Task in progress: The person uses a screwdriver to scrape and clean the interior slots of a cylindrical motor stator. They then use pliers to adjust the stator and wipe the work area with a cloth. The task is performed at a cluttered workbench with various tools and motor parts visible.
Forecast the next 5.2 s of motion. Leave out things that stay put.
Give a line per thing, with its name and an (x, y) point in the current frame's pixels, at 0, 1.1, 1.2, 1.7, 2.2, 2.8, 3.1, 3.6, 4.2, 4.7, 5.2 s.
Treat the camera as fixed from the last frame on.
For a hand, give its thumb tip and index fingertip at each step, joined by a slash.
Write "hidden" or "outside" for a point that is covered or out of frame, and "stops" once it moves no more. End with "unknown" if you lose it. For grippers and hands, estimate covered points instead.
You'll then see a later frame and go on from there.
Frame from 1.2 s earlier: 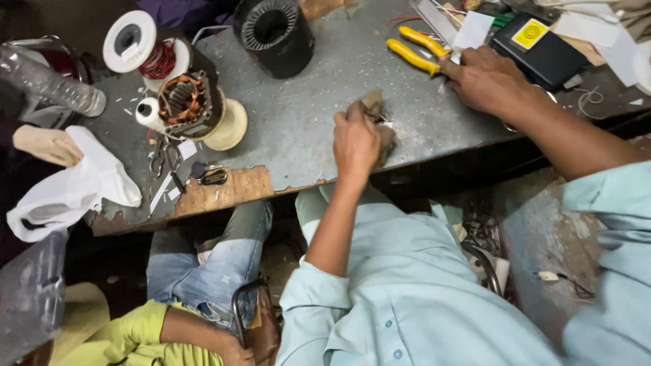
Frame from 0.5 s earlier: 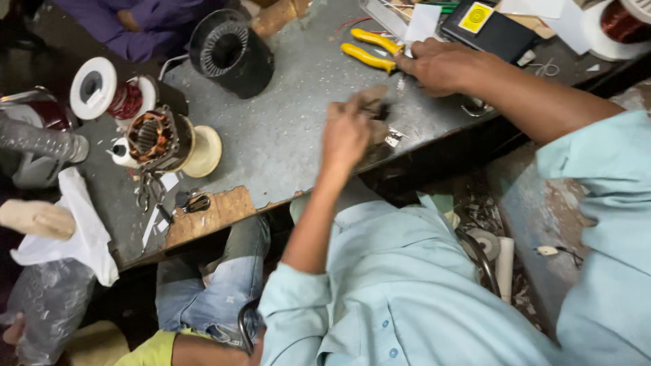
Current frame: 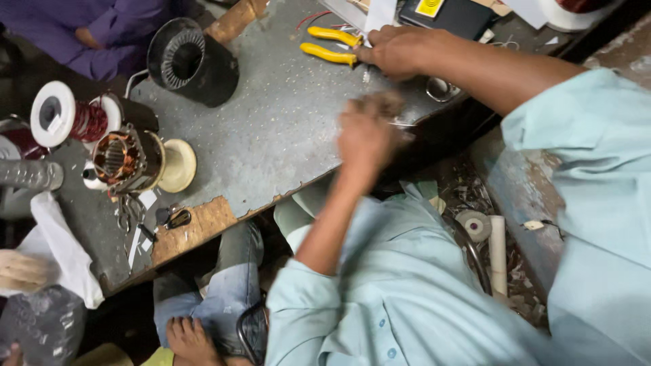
brown wiping cloth: (384, 114) (449, 127) (514, 134) (271, 167) (288, 122) (254, 156) (252, 155) (250, 157) (259, 157) (320, 66) hidden
yellow-handled pliers: (344, 49) (344, 49) (344, 49) (344, 49) (344, 49) (344, 49) (344, 49) (344, 49) (344, 49) (350, 26) (358, 36)
left hand: (402, 126)/(391, 95) (442, 135)/(454, 106) (501, 156)/(517, 132) (286, 165)/(281, 150) (301, 148)/(301, 123) (257, 166)/(246, 147) (255, 166)/(243, 146) (251, 166)/(240, 147) (262, 167)/(253, 148) (323, 83)/(329, 52) (311, 128)/(302, 108)
right hand: (375, 62)/(343, 51) (387, 68)/(350, 40) (393, 69)/(352, 42) (395, 51)/(365, 43) (397, 183)/(371, 179) (330, 226)/(318, 228) (290, 222)/(279, 225) (262, 256)/(254, 267) (341, 202)/(334, 203) (361, 56)/(354, 48) (171, 118)/(161, 76)

